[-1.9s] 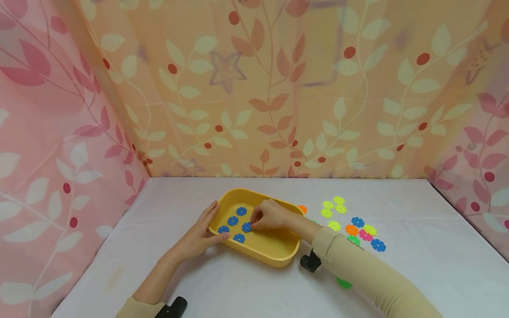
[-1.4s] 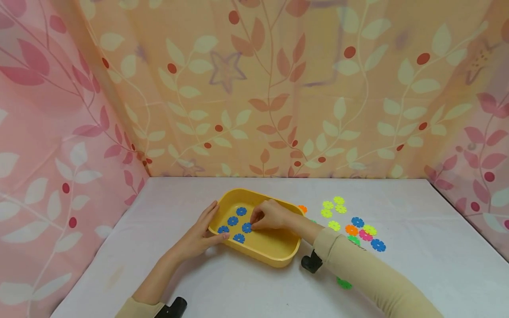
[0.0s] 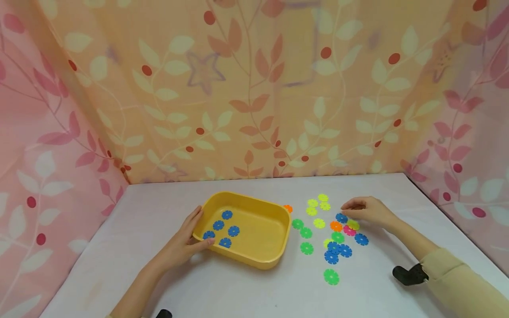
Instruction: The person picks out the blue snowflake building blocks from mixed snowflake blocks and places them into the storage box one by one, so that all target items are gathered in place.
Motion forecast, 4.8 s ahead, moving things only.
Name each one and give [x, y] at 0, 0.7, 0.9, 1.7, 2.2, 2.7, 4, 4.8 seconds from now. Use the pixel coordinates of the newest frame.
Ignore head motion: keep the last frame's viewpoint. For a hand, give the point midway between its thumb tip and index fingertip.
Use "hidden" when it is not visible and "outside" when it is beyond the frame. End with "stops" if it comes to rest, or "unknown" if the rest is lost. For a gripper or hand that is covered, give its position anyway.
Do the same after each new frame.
blue snowflake block: [341, 217] [341, 216] [338, 216] [335, 215] [318, 210] [290, 205] [242, 222] [241, 221]
right hand: [342, 212] [344, 218] [343, 218] [341, 217] [326, 214] [296, 209] [244, 224] [243, 222]

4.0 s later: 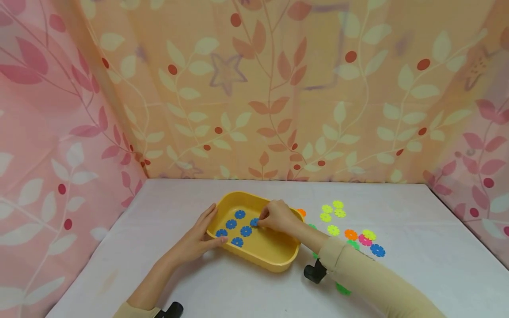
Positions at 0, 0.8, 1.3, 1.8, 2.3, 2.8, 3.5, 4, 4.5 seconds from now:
blue snowflake block: [348, 256] [348, 256] [348, 256] [348, 256] [348, 256] [348, 256] [347, 256] [347, 256] [332, 235]
right hand: [257, 225] [256, 223] [266, 208] [322, 214] [353, 249] [355, 259] [354, 259] [355, 260] [339, 239]

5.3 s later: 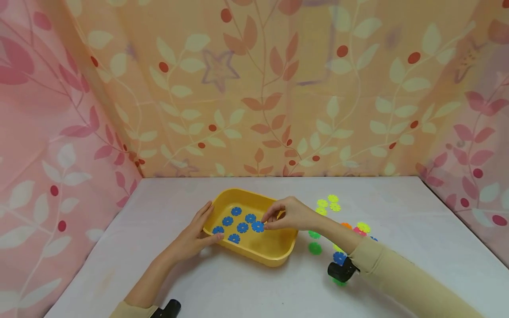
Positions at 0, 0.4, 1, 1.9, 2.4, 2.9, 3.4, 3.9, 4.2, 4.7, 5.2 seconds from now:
blue snowflake block: [258, 227] [249, 242] stops
right hand: [263, 227] [253, 241] [251, 245] [273, 217] [326, 215] [358, 230] [362, 247] [362, 252] stops

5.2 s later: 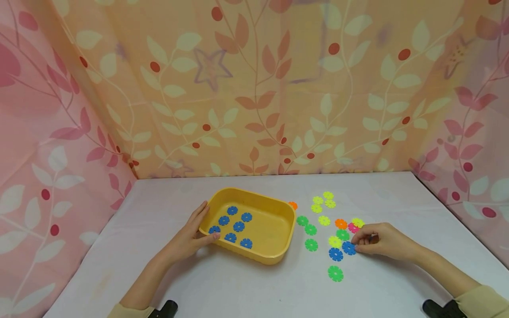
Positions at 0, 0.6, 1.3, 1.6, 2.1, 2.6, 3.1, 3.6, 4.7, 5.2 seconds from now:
blue snowflake block: [349, 248] [330, 236] [270, 221] [259, 226] [255, 230] stops
right hand: [355, 249] [337, 237] [276, 222] [263, 225] [257, 229] [255, 232] [257, 236] [256, 233] [326, 222] [364, 233]

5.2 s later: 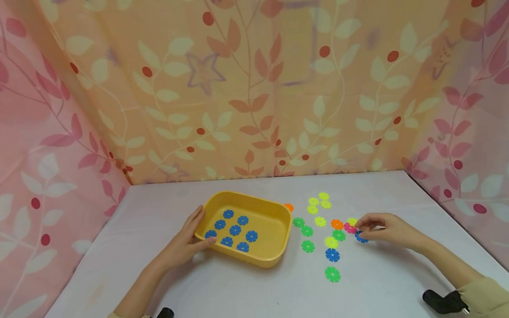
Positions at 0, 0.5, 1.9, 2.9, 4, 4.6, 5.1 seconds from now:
blue snowflake block: [361, 238] [361, 238] [360, 236] [290, 218] [254, 224] [258, 225] [259, 225]
right hand: [359, 233] [368, 237] [367, 238] [295, 220] [257, 225] [260, 227] [271, 213]

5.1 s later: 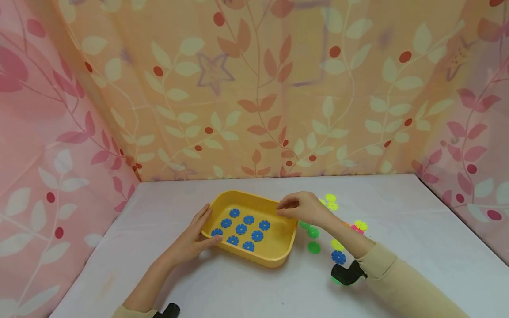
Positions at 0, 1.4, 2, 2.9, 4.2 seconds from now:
blue snowflake block: [338, 257] [338, 257] [338, 257] [338, 257] [267, 243]
right hand: [277, 213] [346, 258] [345, 259] [344, 260] [271, 243]

